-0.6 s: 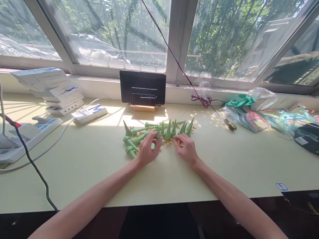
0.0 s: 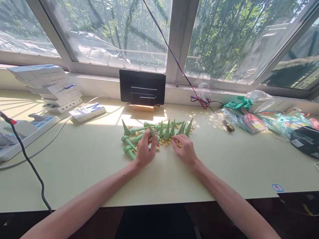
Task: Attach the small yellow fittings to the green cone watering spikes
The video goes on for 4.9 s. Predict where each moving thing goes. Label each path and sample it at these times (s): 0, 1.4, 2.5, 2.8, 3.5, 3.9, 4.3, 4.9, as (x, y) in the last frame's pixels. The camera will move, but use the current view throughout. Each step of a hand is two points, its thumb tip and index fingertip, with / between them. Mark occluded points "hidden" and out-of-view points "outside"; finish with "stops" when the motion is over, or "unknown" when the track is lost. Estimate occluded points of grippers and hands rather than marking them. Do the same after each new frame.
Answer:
green cone watering spike: (153, 133) hidden (157, 133) (158, 133) (162, 137) stops
left hand: (157, 137)/(157, 134) (164, 145)/(169, 140) (163, 141)/(164, 131) (164, 142)/(165, 131) (166, 146)/(165, 131) (166, 147)/(166, 133) (165, 146)/(165, 130) (165, 146)/(165, 130)
right hand: (173, 141)/(170, 139) (164, 150)/(158, 150) (167, 144)/(163, 144) (169, 142)/(166, 142) (172, 141)/(170, 141) (170, 142)/(170, 139) stops

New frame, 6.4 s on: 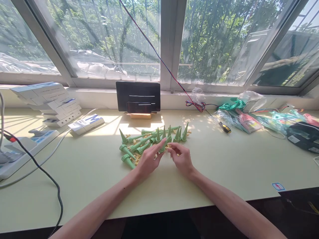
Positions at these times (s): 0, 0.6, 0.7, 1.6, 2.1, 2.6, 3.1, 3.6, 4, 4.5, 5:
right hand: (169, 148)/(167, 146) (168, 149)/(167, 147) (168, 149)/(167, 147) (167, 146)/(166, 150) (168, 147)/(169, 153) (167, 148)/(169, 153) (165, 151)/(167, 155) (164, 151)/(166, 155) stops

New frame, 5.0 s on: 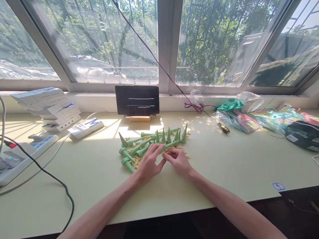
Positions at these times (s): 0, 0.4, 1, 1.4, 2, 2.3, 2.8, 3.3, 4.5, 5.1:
right hand: (163, 155)/(165, 159) (164, 153)/(166, 158) (164, 153)/(167, 161) (165, 154)/(168, 162) (165, 151)/(166, 161) (166, 150)/(167, 159) stops

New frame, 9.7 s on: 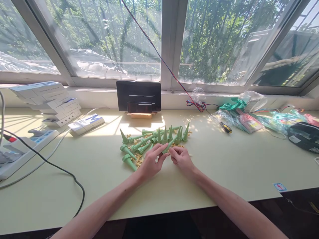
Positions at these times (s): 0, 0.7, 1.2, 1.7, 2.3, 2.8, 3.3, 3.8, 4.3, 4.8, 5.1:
green cone watering spike: (168, 147) (168, 147) (168, 147) (169, 147) (169, 147) (169, 145) (172, 145) (169, 144) (163, 157) (161, 162) (162, 161)
small yellow fitting: hidden hidden (169, 154) (170, 154) hidden hidden hidden hidden (167, 158) (165, 164) (167, 162)
left hand: (167, 154)/(170, 144) (167, 154)/(171, 144) (167, 154)/(171, 144) (167, 154)/(170, 145) (167, 154)/(170, 144) (166, 152)/(169, 143) (167, 153)/(171, 147) (168, 153)/(169, 143) (156, 143)/(158, 139) stops
right hand: (169, 148)/(173, 158) (170, 149)/(173, 158) (170, 148)/(172, 157) (170, 148)/(174, 157) (170, 148)/(174, 158) (167, 151)/(173, 158) (167, 153)/(176, 159) (169, 151)/(176, 158) (168, 159)/(176, 165) (166, 163)/(174, 168) (165, 161)/(169, 164)

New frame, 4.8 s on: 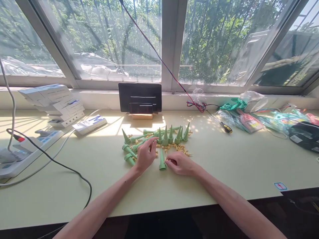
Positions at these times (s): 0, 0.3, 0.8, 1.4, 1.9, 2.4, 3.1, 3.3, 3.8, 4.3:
left hand: (157, 142)/(159, 140) (156, 142)/(159, 140) (159, 143)/(159, 146) (159, 142)/(156, 151) (158, 144)/(161, 144) (160, 145)/(162, 146) (165, 149)/(167, 147) (165, 149)/(167, 148) (166, 151)/(169, 152) (161, 148)/(167, 146)
right hand: (167, 162)/(174, 167) (166, 161)/(169, 163) (173, 146)/(173, 151) (171, 148)/(167, 148) (170, 150)/(168, 149) (170, 149)/(169, 151) (168, 149)/(167, 150) (168, 148)/(168, 150) (169, 148)/(168, 150) (171, 146)/(171, 147)

